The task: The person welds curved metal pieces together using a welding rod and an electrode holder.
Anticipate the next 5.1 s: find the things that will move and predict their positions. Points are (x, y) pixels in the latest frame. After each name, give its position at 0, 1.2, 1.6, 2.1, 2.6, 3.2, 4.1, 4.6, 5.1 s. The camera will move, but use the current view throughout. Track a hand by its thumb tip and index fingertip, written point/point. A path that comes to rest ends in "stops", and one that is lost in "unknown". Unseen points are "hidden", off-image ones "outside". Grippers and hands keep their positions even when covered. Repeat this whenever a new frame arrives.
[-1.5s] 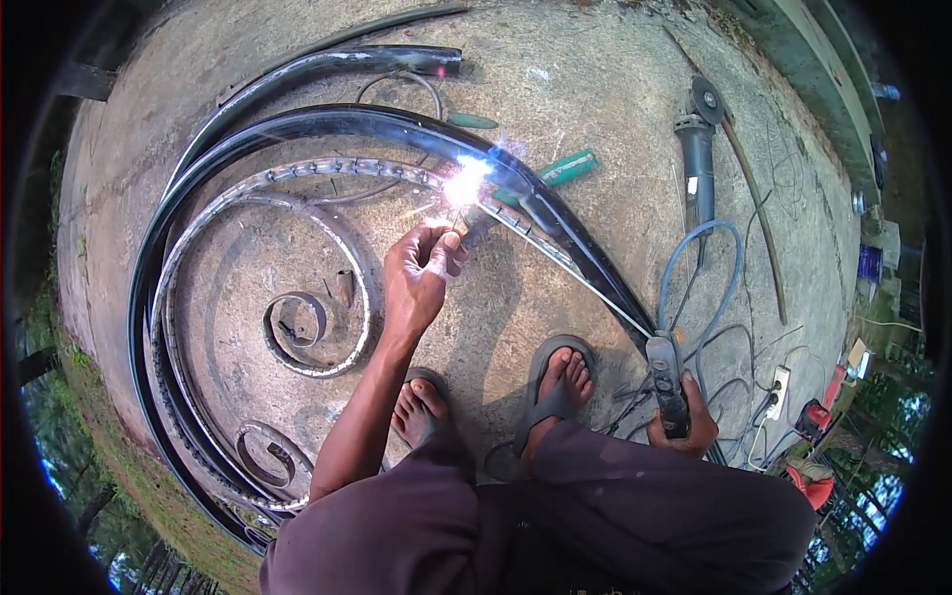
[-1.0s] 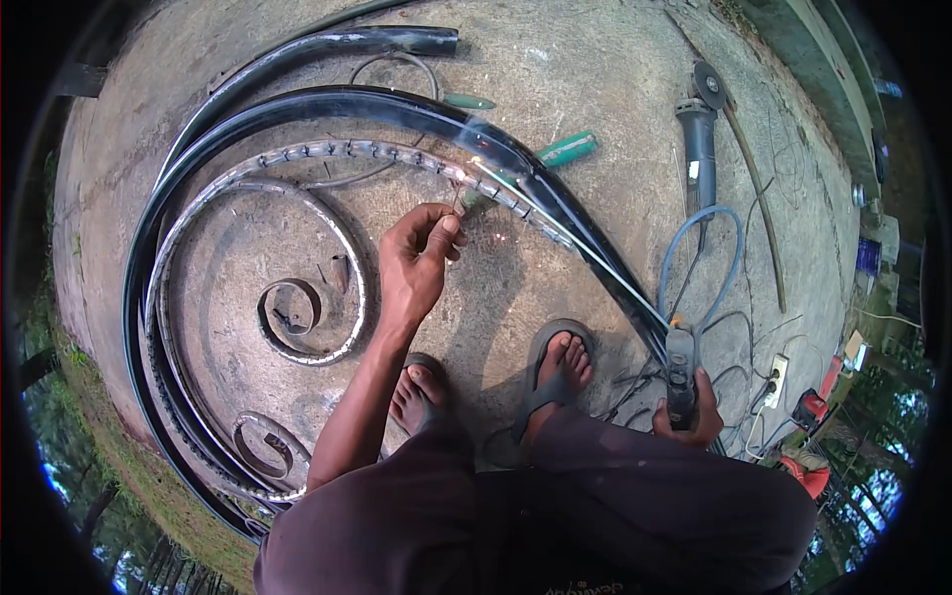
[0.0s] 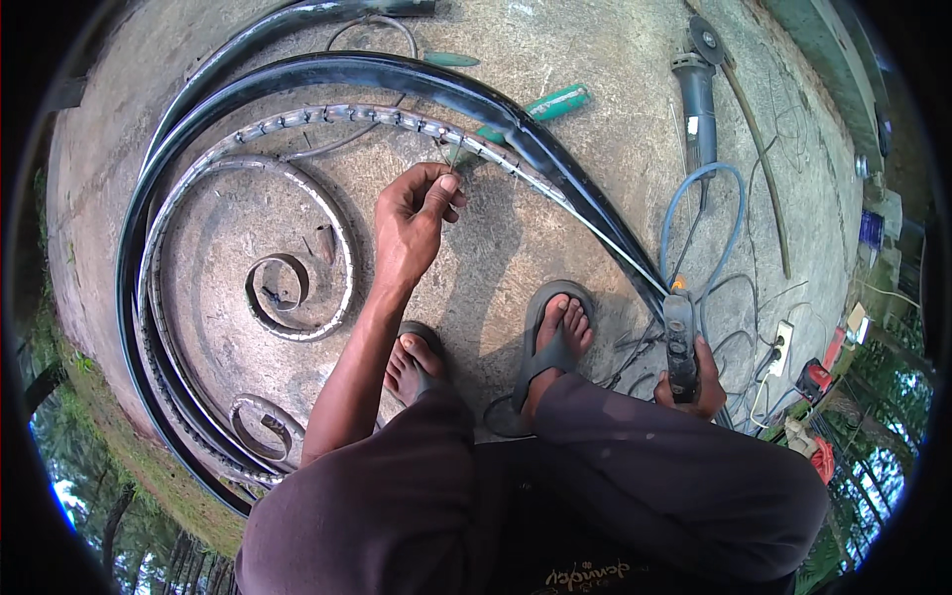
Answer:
black electrode holder with welding rod: (680, 339) (687, 361) (684, 355) (681, 350) (676, 353) (691, 367) (683, 364) (697, 352) (682, 345)
short piece of filler wire: (455, 159) (467, 169) (469, 165) (472, 164) (468, 172) (492, 182) (490, 180) (472, 170) (463, 169)
left hand: (452, 177)/(457, 179) (464, 185)/(470, 187) (467, 182)/(473, 182) (466, 179)/(473, 179) (465, 182)/(472, 182) (489, 195)/(493, 196) (489, 189)/(492, 192) (469, 188)/(475, 187) (460, 181)/(468, 181)
right hand: (671, 372)/(703, 336) (671, 390)/(703, 360) (672, 388)/(706, 354) (669, 380)/(704, 347) (668, 382)/(697, 347) (672, 394)/(705, 363) (679, 386)/(702, 358) (679, 380)/(717, 348) (673, 379)/(704, 345)

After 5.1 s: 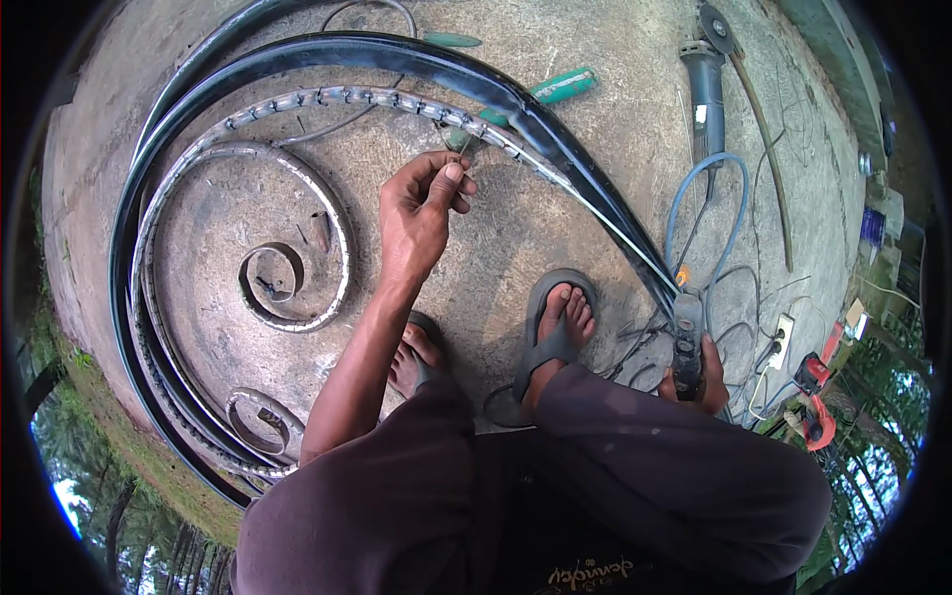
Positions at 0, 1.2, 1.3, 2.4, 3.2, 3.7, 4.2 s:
black electrode holder with welding rod: (687, 336) (673, 304) (672, 303) (671, 302) (676, 314) (687, 373) (690, 360)
short piece of filler wire: (463, 152) (396, 134) (396, 134) (414, 128) (426, 150) (509, 179) hidden
left hand: (459, 164)/(468, 164) (392, 152)/(406, 150) (392, 152)/(406, 150) (406, 146)/(421, 144) (423, 167)/(436, 167) (503, 195)/(512, 200) unknown
right hand: (677, 371)/(710, 337) (664, 343)/(697, 301) (662, 342)/(695, 299) (663, 339)/(695, 294) (663, 350)/(696, 310) (671, 391)/(709, 362) (671, 384)/(709, 356)

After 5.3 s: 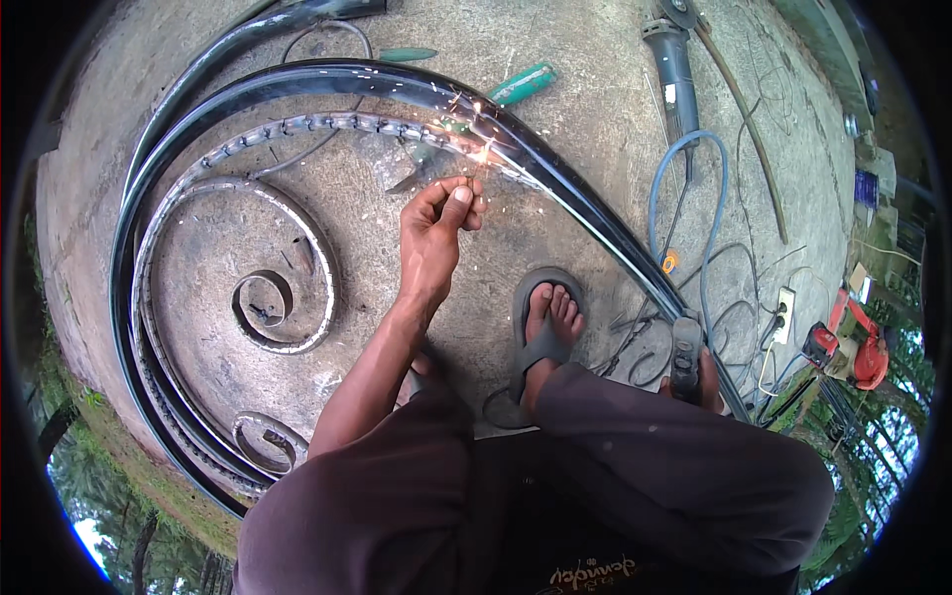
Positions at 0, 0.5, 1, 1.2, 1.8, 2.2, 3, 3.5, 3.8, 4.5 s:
black electrode holder with welding rod: (686, 356) (679, 347) (670, 349) (678, 352) (673, 337) (751, 290) (777, 306) (762, 303) (770, 308) (782, 279)
short piece of filler wire: (474, 174) (476, 173) (476, 180) (474, 179) (441, 195) hidden hidden hidden hidden hidden
long bent filler wire: hidden hidden hidden hidden (776, 89) (776, 89) (776, 89) (776, 89) (778, 109) outside
left hand: (469, 187)/(481, 188) (472, 187)/(480, 186) (472, 191)/(476, 188) (473, 195)/(477, 196) (423, 210)/(430, 208) (216, 259)/(204, 252) (720, 111)/(734, 100) (750, 133)/(772, 121) (793, 117)/(790, 116) unknown
right hand: (667, 377)/(699, 349) (669, 375)/(695, 342) (660, 378)/(687, 347) (667, 377)/(694, 349) (664, 370)/(697, 339) (710, 310)/(755, 278) (778, 293)/(777, 294) (753, 299)/(751, 292) (759, 306)/(760, 297) (763, 280)/(769, 262)

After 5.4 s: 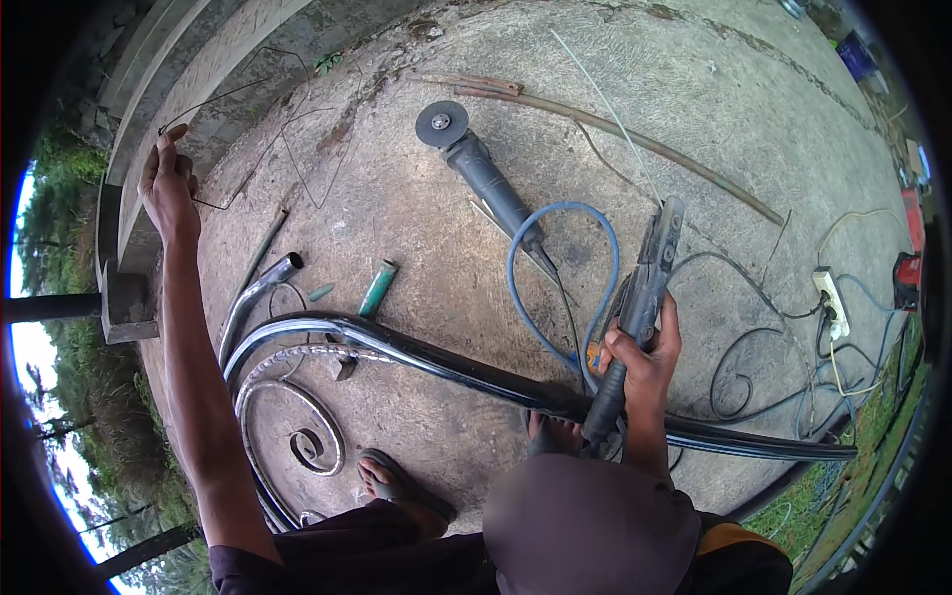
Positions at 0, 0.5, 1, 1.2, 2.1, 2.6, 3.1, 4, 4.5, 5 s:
black electrode holder with welding rod: (643, 305) (685, 307) (698, 320) (698, 320) (698, 320) (698, 320) (698, 320) (698, 320) (698, 320) (707, 319)
long bent filler wire: (283, 119) (295, 143) (330, 158) (339, 169) (304, 218) (343, 455) (402, 511) (448, 409) (468, 418) (463, 408)
left hand: (165, 135)/(185, 125) (121, 143)/(144, 118) (113, 127)/(144, 90) (142, 124)/(176, 98) (216, 233)/(244, 226) (191, 430)/(206, 418) (334, 515)/(316, 510) (445, 423)/(460, 400) (444, 409)/(454, 385) (448, 402)/(457, 382)
right hand: (617, 331)/(645, 283) (683, 299)/(679, 297) (525, 268)/(554, 197) (368, 220)/(387, 191) (401, 263)/(372, 283) (363, 322)/(362, 330) (426, 317)/(408, 337) (546, 376)/(565, 347) (706, 299)/(736, 276) (708, 299)/(711, 309)

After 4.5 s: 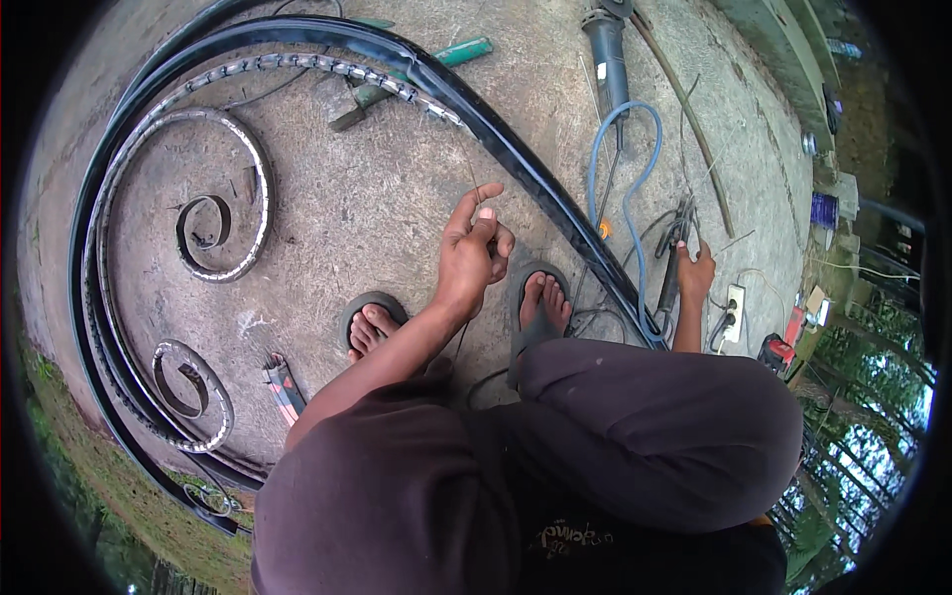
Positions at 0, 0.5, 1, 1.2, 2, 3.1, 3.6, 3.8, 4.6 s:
black electrode holder with welding rod: (677, 260) (677, 257) (751, 226) (670, 228) (682, 243) (643, 237) (638, 239) (635, 238) (649, 251)
long bent filler wire: (478, 238) (486, 222) (496, 215) (499, 212) (519, 197) (465, 202) (466, 200) (468, 196) (464, 210)
left hand: (491, 208)/(500, 189) (499, 201)/(507, 187) (504, 198)/(512, 191) (510, 196)/(518, 190) (524, 187)/(534, 183) (477, 185)/(486, 178) (478, 182)/(487, 172) (478, 182)/(487, 173) (466, 192)/(482, 179)
right hand: (679, 244)/(701, 243) (674, 247)/(668, 256) (728, 270)/(729, 249) (692, 290)/(718, 251) (739, 315)/(733, 259) (679, 305)/(684, 257) (677, 302)/(679, 254) stops

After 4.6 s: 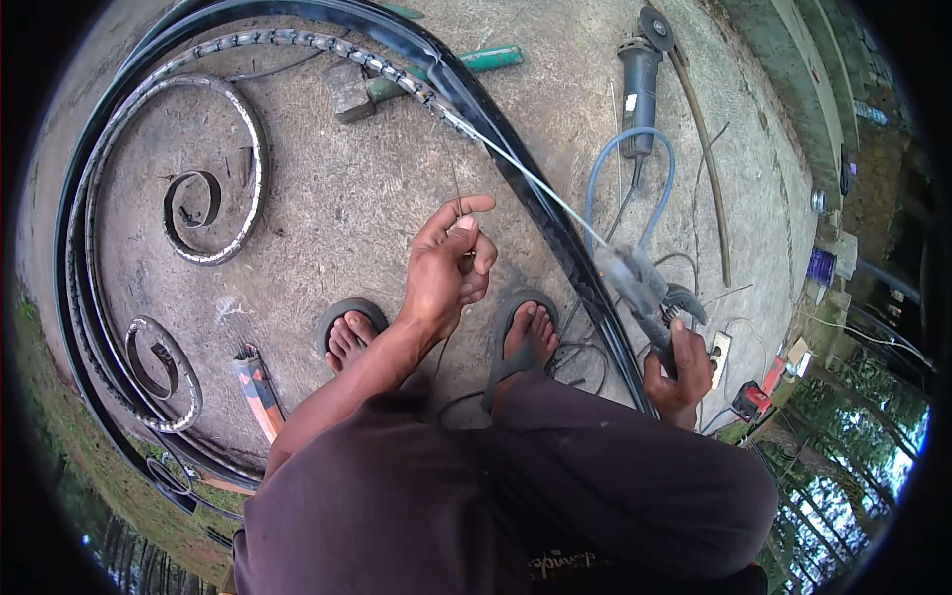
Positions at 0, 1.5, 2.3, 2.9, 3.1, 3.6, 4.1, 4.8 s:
black electrode holder with welding rod: (644, 305) (613, 306) (611, 305) (609, 304) (606, 305) (643, 334) (619, 317) (625, 325)
long bent filler wire: (461, 234) (462, 216) (456, 218) (459, 215) (448, 215) (485, 240) (487, 224) (496, 221)
left hand: (467, 216)/(485, 203) (473, 207)/(485, 199) (466, 205)/(480, 194) (469, 205)/(482, 195) (466, 206)/(477, 196) (498, 228)/(511, 219) (502, 213)/(516, 204) (508, 214)/(517, 203)
right hand: (657, 350)/(672, 316) (629, 358)/(643, 319) (632, 354)/(646, 318) (629, 356)/(644, 319) (628, 357)/(643, 321) (641, 371)/(671, 345) (640, 369)/(656, 332) (650, 374)/(664, 339)

